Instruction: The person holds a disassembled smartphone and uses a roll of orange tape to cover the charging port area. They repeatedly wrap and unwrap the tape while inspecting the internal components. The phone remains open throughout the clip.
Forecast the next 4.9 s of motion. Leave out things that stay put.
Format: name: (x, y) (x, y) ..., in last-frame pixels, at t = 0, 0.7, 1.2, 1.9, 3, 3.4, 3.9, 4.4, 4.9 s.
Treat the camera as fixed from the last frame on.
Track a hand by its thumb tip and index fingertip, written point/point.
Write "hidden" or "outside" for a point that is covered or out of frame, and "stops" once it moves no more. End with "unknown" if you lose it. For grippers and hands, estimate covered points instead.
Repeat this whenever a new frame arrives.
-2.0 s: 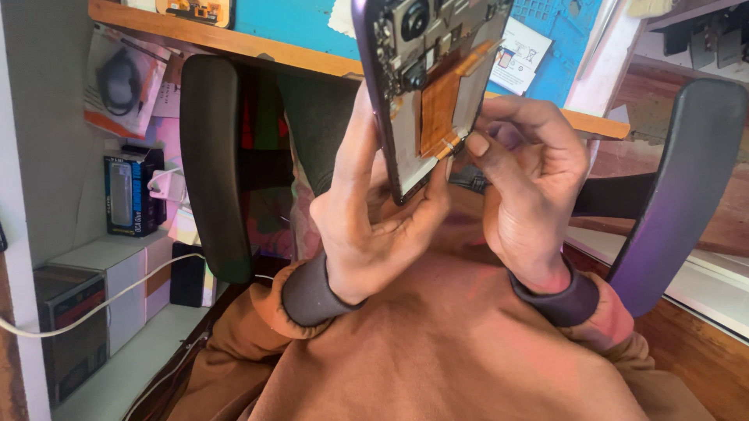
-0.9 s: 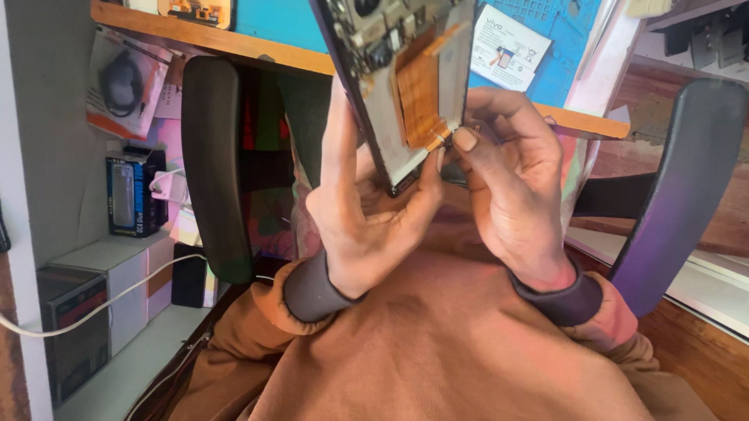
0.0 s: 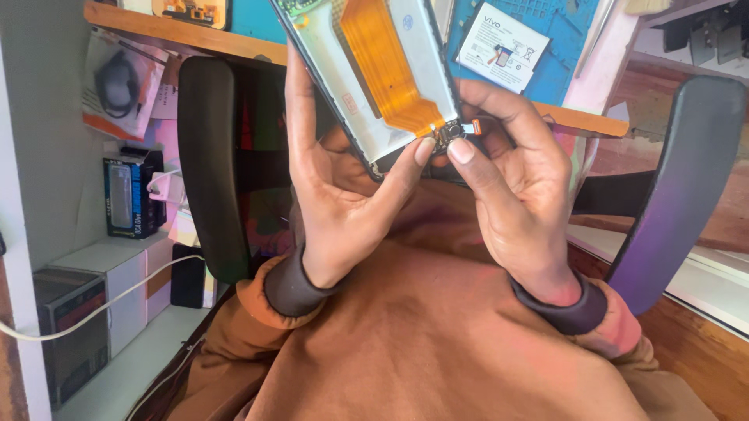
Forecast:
disassembled purple smartphone with orange flex cable: (369, 41) (397, 42) (397, 44) (389, 51) (429, 72) (434, 72) (452, 81) (466, 87) (471, 91)
left hand: (424, 145)/(294, 34) (427, 154)/(326, 33) (425, 158)/(319, 34) (433, 162)/(311, 54) (445, 176)/(365, 81) (445, 182)/(372, 90) (441, 193)/(395, 108) (449, 198)/(418, 98) (456, 204)/(430, 109)
right hand: (458, 146)/(464, 97) (479, 143)/(476, 112) (472, 144)/(475, 108) (482, 134)/(475, 112) (486, 135)/(492, 117) (477, 132)/(482, 113) (473, 128)/(477, 113) (482, 107)/(489, 98) (493, 91)/(500, 98)

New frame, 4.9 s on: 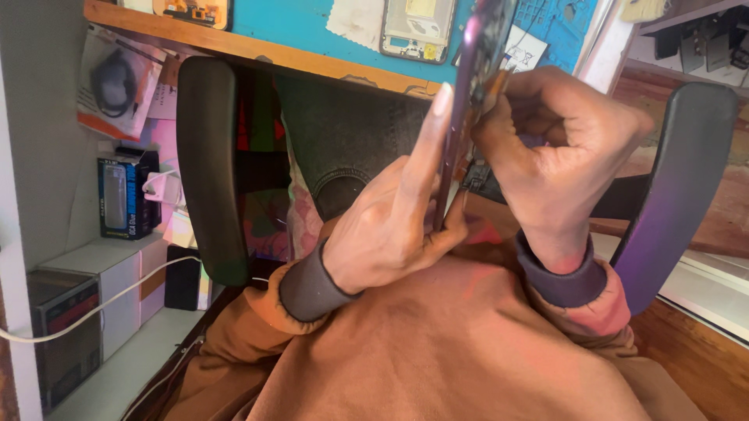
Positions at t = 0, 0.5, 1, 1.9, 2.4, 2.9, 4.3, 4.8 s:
disassembled purple smartphone with orange flex cable: (472, 89) (487, 115) (466, 123) (460, 114) (456, 102) (474, 111) (473, 136) (469, 131)
left hand: (456, 202)/(433, 106) (459, 212)/(447, 132) (457, 218)/(407, 121) (456, 211)/(410, 115) (449, 205)/(411, 108) (454, 208)/(435, 122) (451, 222)/(414, 142) (451, 222)/(410, 133)
right hand: (493, 89)/(500, 96) (516, 83)/(519, 82) (523, 88)/(523, 68) (479, 106)/(502, 48) (468, 140)/(488, 57) (485, 116)/(498, 87) (530, 106)/(507, 111) (518, 103)/(498, 107)

